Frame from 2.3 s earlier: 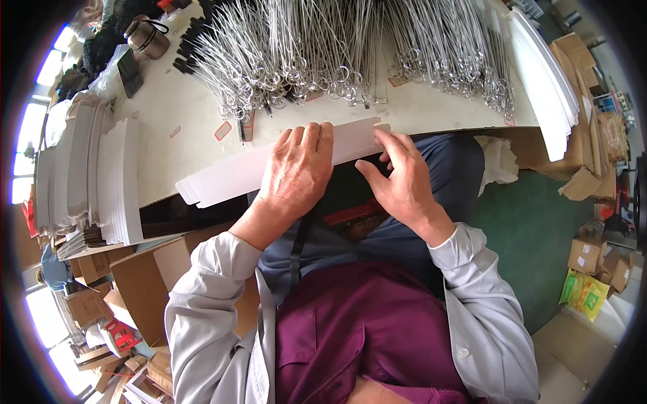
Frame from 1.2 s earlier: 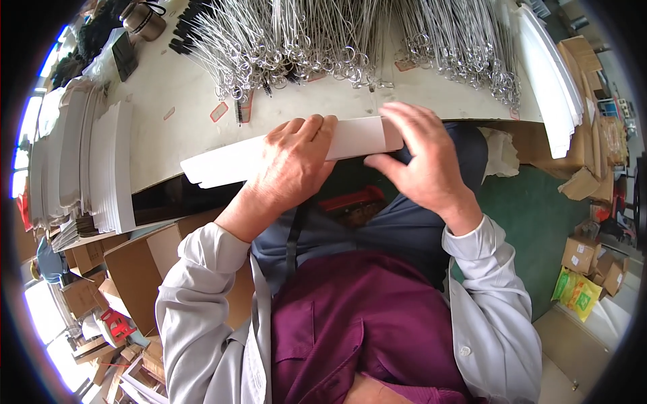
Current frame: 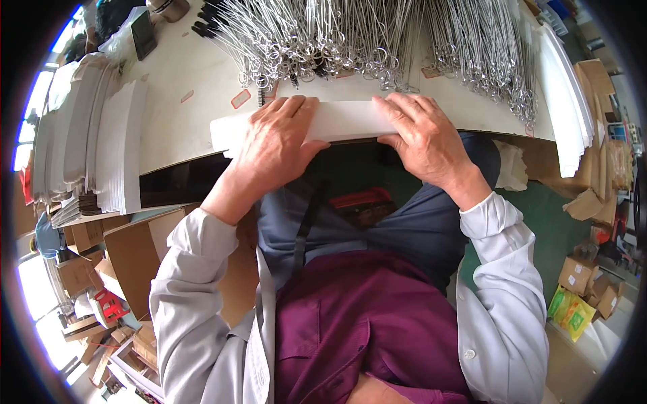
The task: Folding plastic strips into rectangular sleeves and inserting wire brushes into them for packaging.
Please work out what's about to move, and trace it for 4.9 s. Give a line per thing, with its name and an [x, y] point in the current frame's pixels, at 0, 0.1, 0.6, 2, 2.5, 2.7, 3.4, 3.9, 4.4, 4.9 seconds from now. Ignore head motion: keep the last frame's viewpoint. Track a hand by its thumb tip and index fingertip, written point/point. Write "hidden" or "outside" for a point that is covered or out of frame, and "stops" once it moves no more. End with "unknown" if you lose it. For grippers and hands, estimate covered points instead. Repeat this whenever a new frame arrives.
long white packaging sleeve: [326, 121] [326, 116] [333, 123] [300, 177] [328, 167] [331, 176] [334, 194] [335, 201] stops
left hand: [319, 144]/[314, 101] [324, 135]/[317, 99] [330, 139]/[321, 102] [333, 180]/[331, 141] [338, 186]/[320, 149] [340, 193]/[321, 158] [341, 218]/[326, 176] [347, 215]/[340, 173] [351, 209]/[340, 186] [351, 208]/[332, 177]
right hand: [382, 141]/[378, 104] [387, 132]/[377, 100] [377, 133]/[370, 101] [383, 165]/[372, 135] [383, 168]/[395, 143] [372, 174]/[382, 155] [359, 184]/[354, 186] [351, 199]/[348, 204] [350, 200]/[348, 181] [344, 195]/[341, 189]

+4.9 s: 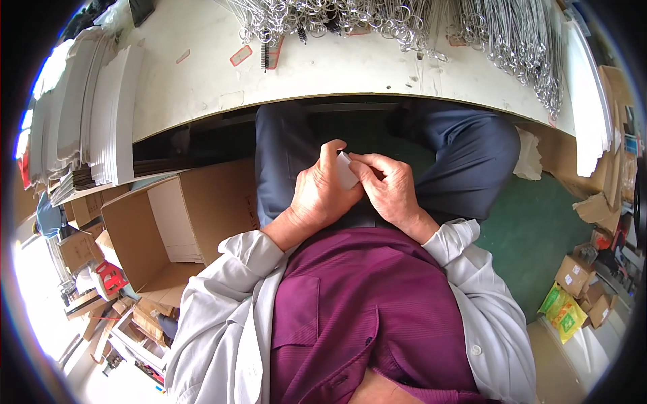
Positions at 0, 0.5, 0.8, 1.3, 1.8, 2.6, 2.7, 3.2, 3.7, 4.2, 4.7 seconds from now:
long white packaging sleeve: [345, 173] [350, 178] [350, 179] [345, 175] [344, 170] [342, 171] [340, 170] [337, 170] [184, 144] [157, 62] [157, 62]
left hand: [360, 178]/[341, 143] [360, 187]/[346, 165] [362, 188]/[345, 165] [357, 184]/[342, 157] [359, 182]/[343, 153] [356, 183]/[340, 153] [354, 182]/[338, 152] [353, 181]/[336, 156] [211, 106]/[181, 100] [262, 0]/outside outside
right hand: [353, 163]/[350, 157] [360, 157]/[362, 164] [358, 157]/[364, 168] [348, 175]/[351, 149] [349, 175]/[352, 144] [351, 173]/[352, 146] [346, 177]/[351, 148] [349, 167]/[347, 146] [416, 77]/[417, 68] stops

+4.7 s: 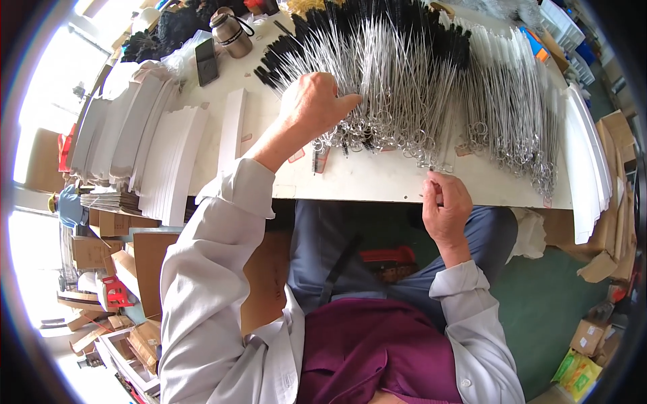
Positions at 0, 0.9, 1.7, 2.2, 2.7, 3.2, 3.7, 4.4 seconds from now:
bunch of black-bristled wire brushes: hidden hidden hidden [459, 100] [453, 110] [444, 105] [461, 105] [464, 116]
left hand: [352, 99]/[328, 95] [344, 93]/[333, 101] [421, 151]/[435, 135] [436, 155]/[432, 145] [428, 156]/[431, 170] [423, 162]/[431, 179] [418, 174]/[433, 188] [407, 178]/[417, 186]
right hand: [429, 182]/[432, 175] [426, 183]/[429, 175] [434, 170]/[438, 168] [462, 162]/[467, 160] [436, 174]/[440, 169] [447, 113]/[424, 115] [454, 109]/[439, 106] [448, 122]/[434, 125]

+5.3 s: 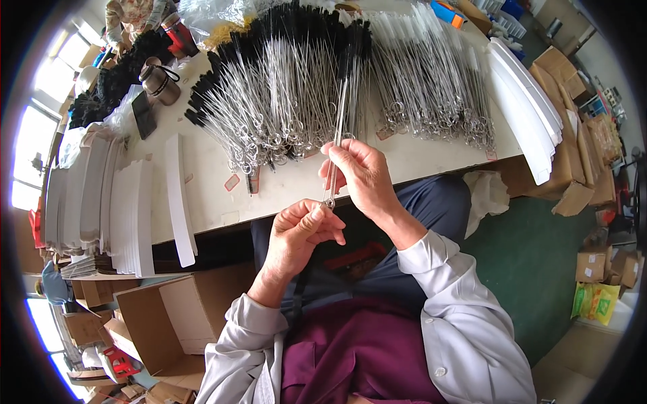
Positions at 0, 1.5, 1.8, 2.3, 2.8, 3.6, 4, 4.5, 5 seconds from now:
bunch of black-bristled wire brushes: [339, 126] [463, 122] [463, 124] [459, 120] [435, 89] [434, 73] [358, 148] [337, 187] [338, 205]
bunch of white-bristled wire brushes: hidden hidden hidden hidden [417, 42] [384, 69] [355, 157] [329, 196] [334, 206]
left hand: [314, 207]/[328, 216] [401, 191]/[404, 188] [408, 129]/[408, 117] [415, 118]/[415, 114] [414, 61]/[410, 66] outside [284, 59]/[298, 78] [270, 124]/[272, 133] [274, 147]/[274, 149]
right hand: [331, 146]/[322, 153] [460, 128]/[445, 128] [456, 130]/[443, 130] [451, 132]/[438, 134] [434, 90]/[421, 94] [433, 85]/[416, 86] [373, 157]/[352, 171] [355, 209]/[341, 219] [349, 226]/[338, 230]

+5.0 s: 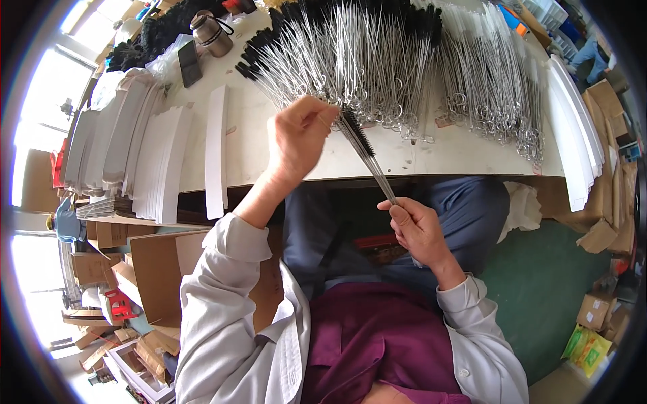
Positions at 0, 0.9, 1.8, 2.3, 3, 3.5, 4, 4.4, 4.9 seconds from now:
long white packaging sleeve: [215, 151] [215, 149] [214, 149] [217, 152] [234, 168] [272, 177] [299, 216] [329, 237] [358, 231]
bunch of black-bristled wire brushes: [385, 184] [374, 200] [338, 229] [340, 223] [319, 201] [360, 208] [385, 225] [389, 211] [381, 214]
bunch of white-bristled wire brushes: [381, 184] [371, 201] [336, 232] [338, 224] [323, 206] [359, 211] [383, 229] [380, 217] [376, 218]
left hand: [332, 112]/[332, 114] [220, 159]/[218, 169] [236, 147]/[247, 134] [245, 150]/[262, 145] [262, 164]/[281, 162] [310, 182]/[334, 175] [343, 243]/[347, 202] [348, 242]/[346, 214] [360, 244]/[351, 215]
right hand: [393, 207]/[380, 210] [387, 218]/[378, 229] [361, 246]/[356, 260] [362, 239]/[358, 249] [352, 222]/[357, 215] [359, 192]/[359, 203] [373, 207]/[378, 220] [388, 205]/[388, 205] [374, 207]/[375, 190]

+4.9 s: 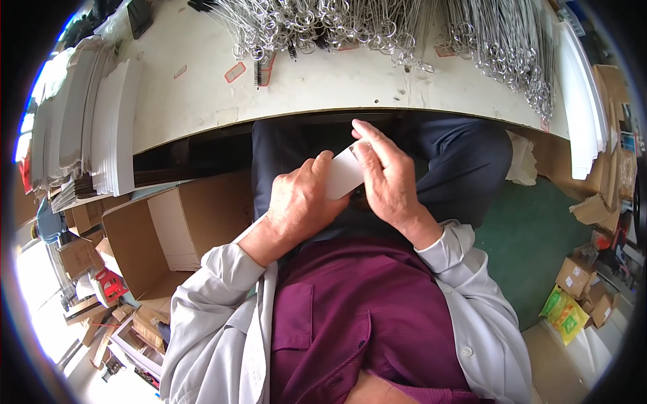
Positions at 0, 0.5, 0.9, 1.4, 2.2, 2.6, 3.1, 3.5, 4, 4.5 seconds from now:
long white packaging sleeve: [339, 177] [336, 178] [339, 182] [341, 183] [341, 183] [344, 184] [346, 186] [337, 183] [337, 178] [164, 167]
left hand: [341, 189]/[329, 156] [345, 195]/[326, 159] [350, 196]/[335, 157] [359, 193]/[345, 158] [354, 188]/[335, 158] [355, 192]/[340, 163] [352, 193]/[339, 166] [347, 192]/[332, 161] [346, 187]/[329, 157] [171, 152]/[166, 150]
right hand: [359, 146]/[359, 125] [360, 174]/[366, 143] [351, 185]/[347, 163] [362, 177]/[355, 163] [347, 174]/[347, 176] [352, 170]/[352, 173] [353, 169]/[355, 177] [340, 187]/[342, 161] [342, 178]/[339, 157] [366, 106]/[364, 97]

